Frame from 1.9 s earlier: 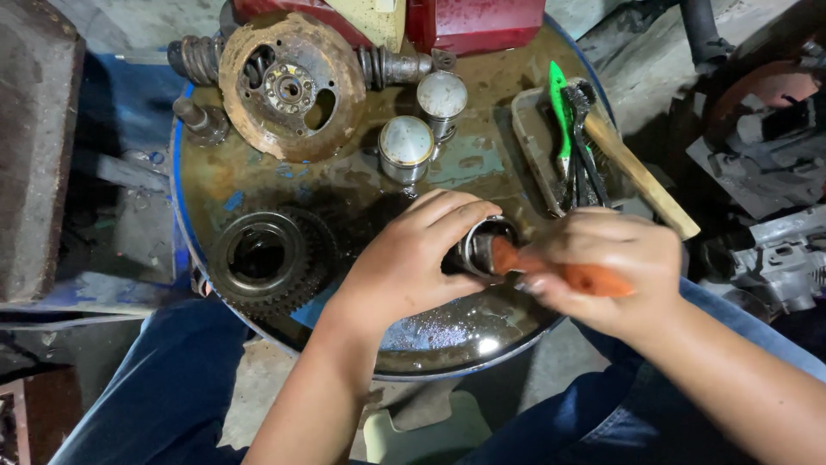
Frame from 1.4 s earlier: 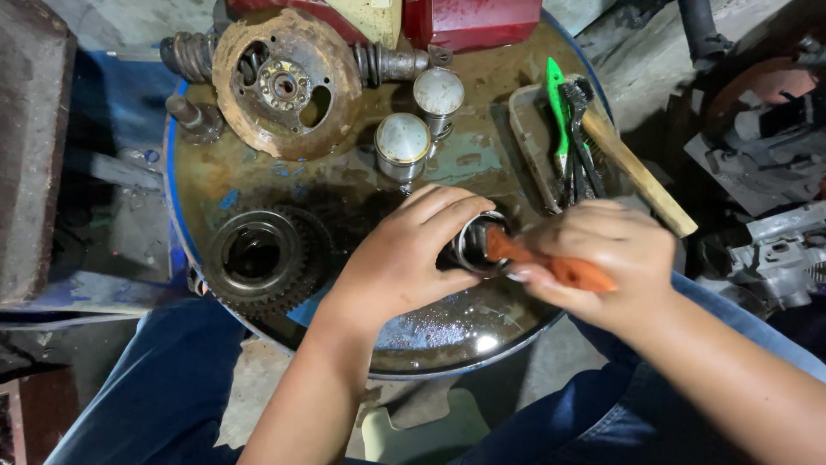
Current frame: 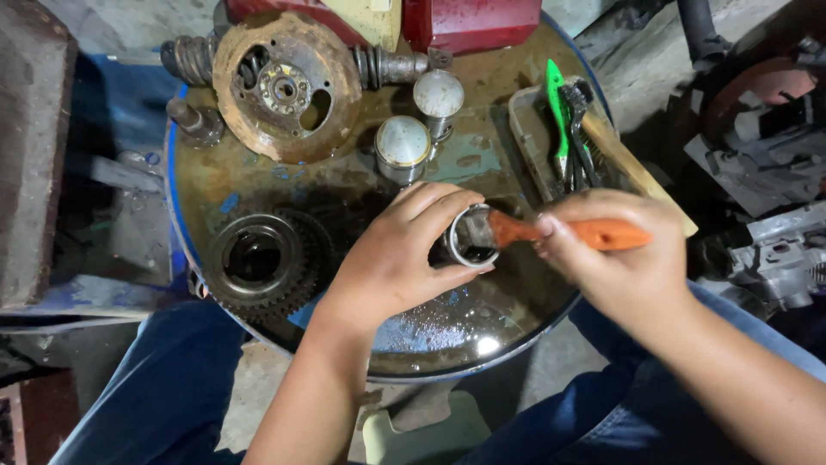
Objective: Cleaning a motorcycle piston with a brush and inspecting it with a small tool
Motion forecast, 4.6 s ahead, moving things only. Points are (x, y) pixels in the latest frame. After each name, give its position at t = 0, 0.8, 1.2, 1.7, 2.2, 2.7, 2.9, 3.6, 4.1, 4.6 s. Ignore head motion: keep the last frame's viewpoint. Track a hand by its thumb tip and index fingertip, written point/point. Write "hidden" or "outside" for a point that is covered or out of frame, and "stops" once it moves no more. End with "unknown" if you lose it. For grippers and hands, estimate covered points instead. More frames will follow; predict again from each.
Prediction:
silver metal piston: (467, 239) (471, 240) (469, 239) (465, 236) (451, 234) (455, 234) (455, 231) (451, 227) (464, 223) (471, 226)
orange-handled paintbrush: (549, 232) (536, 245) (531, 254) (540, 229) (527, 212) (536, 223) (532, 219) (514, 214) (540, 208) (545, 206)
left hand: (489, 268)/(480, 201) (482, 271)/(484, 203) (470, 272)/(480, 202) (489, 265)/(480, 199) (487, 255)/(478, 183) (491, 263)/(486, 192) (489, 261)/(484, 191) (487, 261)/(467, 164) (491, 258)/(476, 190) (499, 264)/(488, 195)
right hand: (538, 222)/(542, 230) (532, 233)/(528, 249) (521, 243)/(528, 262) (544, 202)/(518, 223) (560, 173)/(528, 201) (553, 199)/(524, 217) (549, 193)/(517, 211) (552, 179)/(511, 205) (572, 170)/(538, 199) (577, 161)/(544, 194)

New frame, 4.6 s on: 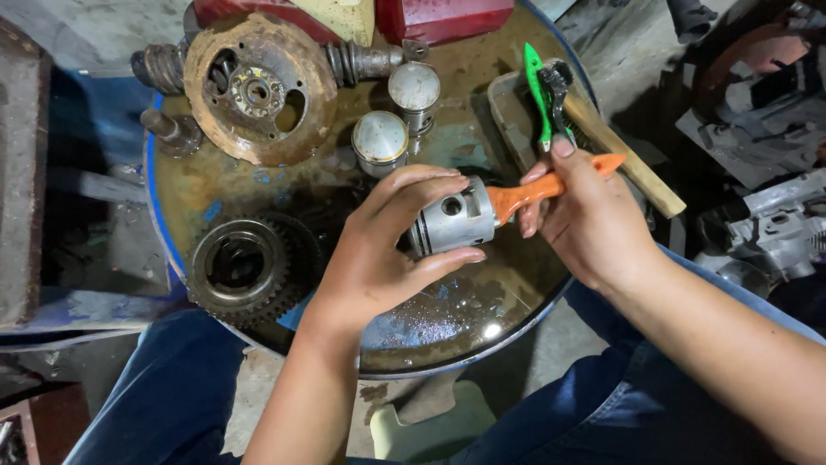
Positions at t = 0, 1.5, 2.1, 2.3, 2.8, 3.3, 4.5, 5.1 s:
silver metal piston: (450, 218) (449, 226) (431, 213) (427, 211) (413, 202) (410, 197) (413, 211) (407, 206)
orange-handled paintbrush: (529, 192) (521, 200) (598, 121) (562, 135) (568, 135) (609, 108) (593, 161) (578, 162)
left hand: (481, 255)/(464, 186) (477, 259)/(468, 200) (457, 233)/(441, 184) (454, 230)/(439, 181) (444, 216)/(419, 173) (434, 205)/(415, 167) (411, 194)/(421, 180) (404, 187)/(407, 176)
right hand: (559, 145)/(528, 181) (547, 158)/(514, 193) (611, 106)/(600, 112) (551, 148)/(548, 123) (561, 140)/(552, 126) (658, 73)/(610, 94) (668, 148)/(601, 139) (637, 148)/(584, 141)

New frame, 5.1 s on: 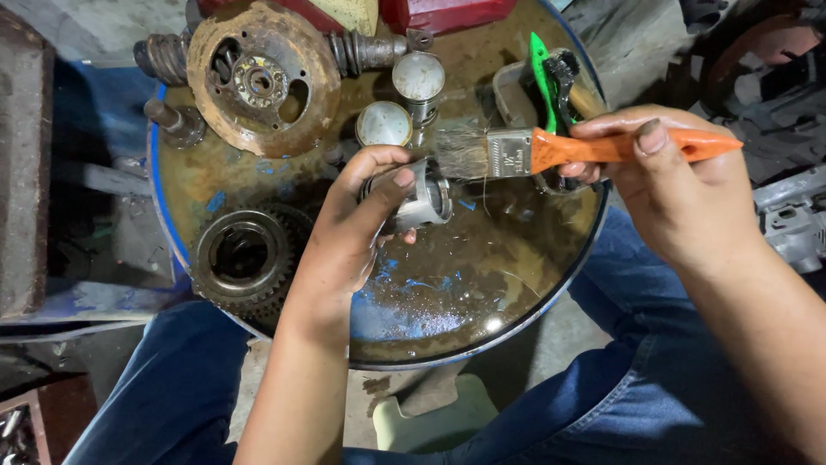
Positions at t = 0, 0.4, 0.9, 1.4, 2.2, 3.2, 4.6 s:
orange-handled paintbrush: (585, 150) (558, 159) (543, 164) (531, 169) stops
left hand: (407, 176)/(411, 165) (404, 171)/(415, 161) (415, 181)/(415, 162) (414, 182)/(410, 160) (433, 192)/(423, 163) (437, 194)/(424, 161) (432, 189)/(421, 163)
right hand: (645, 134)/(590, 129) (603, 140)/(564, 143) (579, 135)/(540, 149) (563, 136)/(526, 158) (555, 139)/(522, 160) stops

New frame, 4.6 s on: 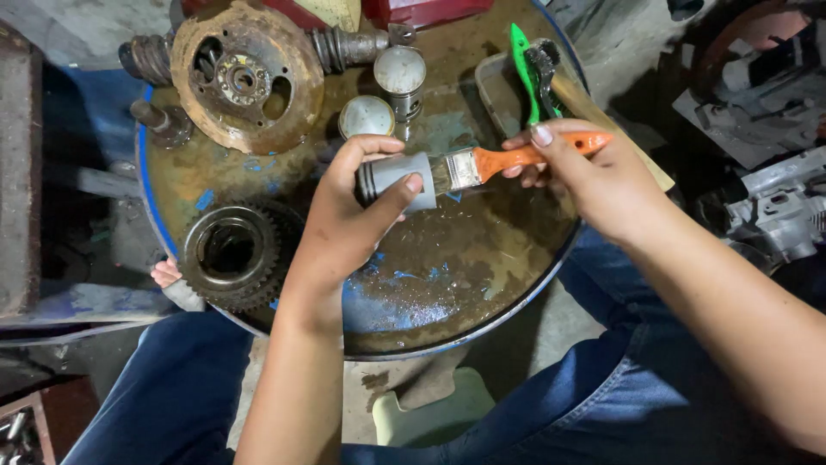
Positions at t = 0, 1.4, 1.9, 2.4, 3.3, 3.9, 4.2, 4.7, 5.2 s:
orange-handled paintbrush: (516, 158) (512, 159) (513, 160) (510, 160) (506, 165) (506, 162) (501, 164) (513, 167) (509, 161)
right hand: (537, 132)/(508, 147) (532, 134)/(505, 149) (545, 126)/(507, 149) (527, 135)/(498, 152) (532, 139)/(497, 156) (522, 139)/(496, 155) (518, 143)/(492, 155) (541, 144)/(512, 153) (526, 137)/(499, 153)

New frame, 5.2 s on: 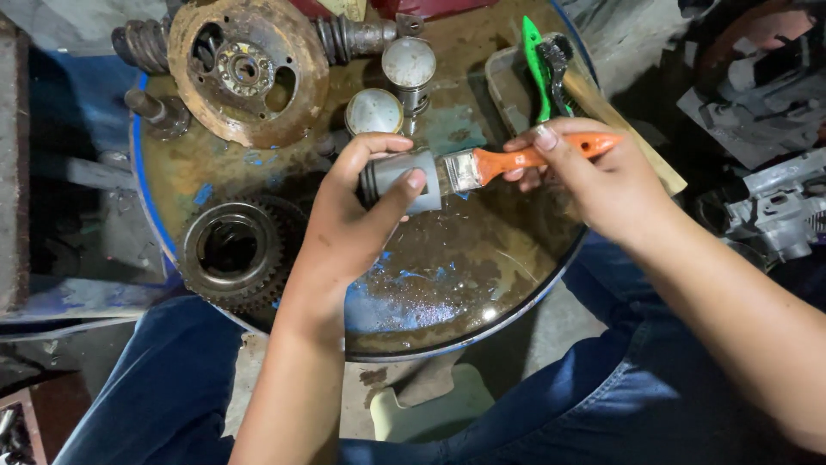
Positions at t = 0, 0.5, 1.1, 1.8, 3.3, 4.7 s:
orange-handled paintbrush: (520, 159) (523, 163) (528, 157) (592, 97) (607, 124) (526, 164)
left hand: (417, 175)/(411, 151) (415, 175)/(411, 154) (419, 178)/(412, 152) (435, 194)/(414, 149) (405, 170)/(412, 154) (420, 181)/(408, 159)
right hand: (540, 135)/(510, 150) (545, 141)/(512, 154) (546, 132)/(516, 146) (607, 82)/(595, 86) (692, 101)/(635, 101) (541, 137)/(511, 153)

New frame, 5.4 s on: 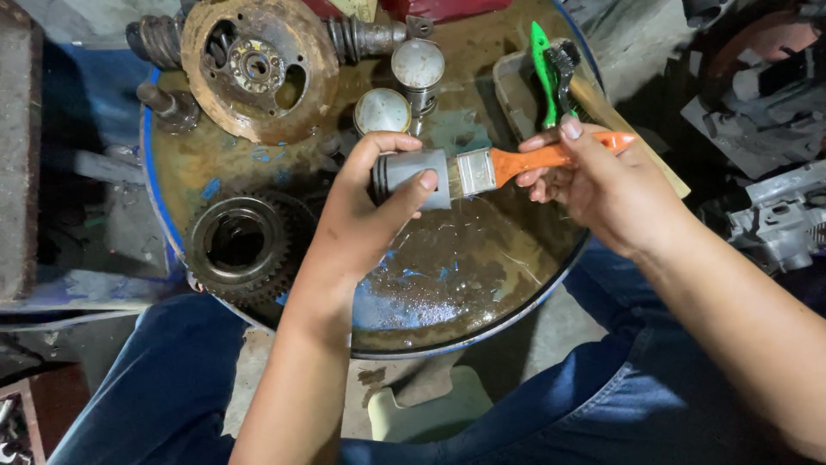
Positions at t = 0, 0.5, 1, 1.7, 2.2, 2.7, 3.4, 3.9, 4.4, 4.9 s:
silver metal piston: (410, 181) (410, 180) (412, 181) (422, 185) (429, 187) (441, 194) (421, 181) (421, 178) (418, 180) (417, 171)
orange-handled paintbrush: (534, 160) (534, 156) (536, 160) (543, 160) (605, 123) (576, 134) (628, 99) (622, 135) (598, 155) (544, 154)
left hand: (428, 177)/(419, 151) (427, 175)/(418, 153) (421, 170)/(414, 144) (440, 191)/(423, 144) (450, 205)/(434, 154) (457, 215)/(456, 173) (422, 166)/(426, 150) (404, 154)/(412, 156) (398, 155)/(417, 146) (442, 192)/(420, 130)
right hand: (568, 125)/(524, 150) (562, 127)/(526, 147) (567, 130)/(525, 149) (575, 129)/(533, 149) (616, 104)/(595, 109) (556, 146)/(551, 122) (709, 60)/(638, 86) (693, 131)/(625, 113) (650, 161)/(594, 140) (572, 123)/(532, 141)

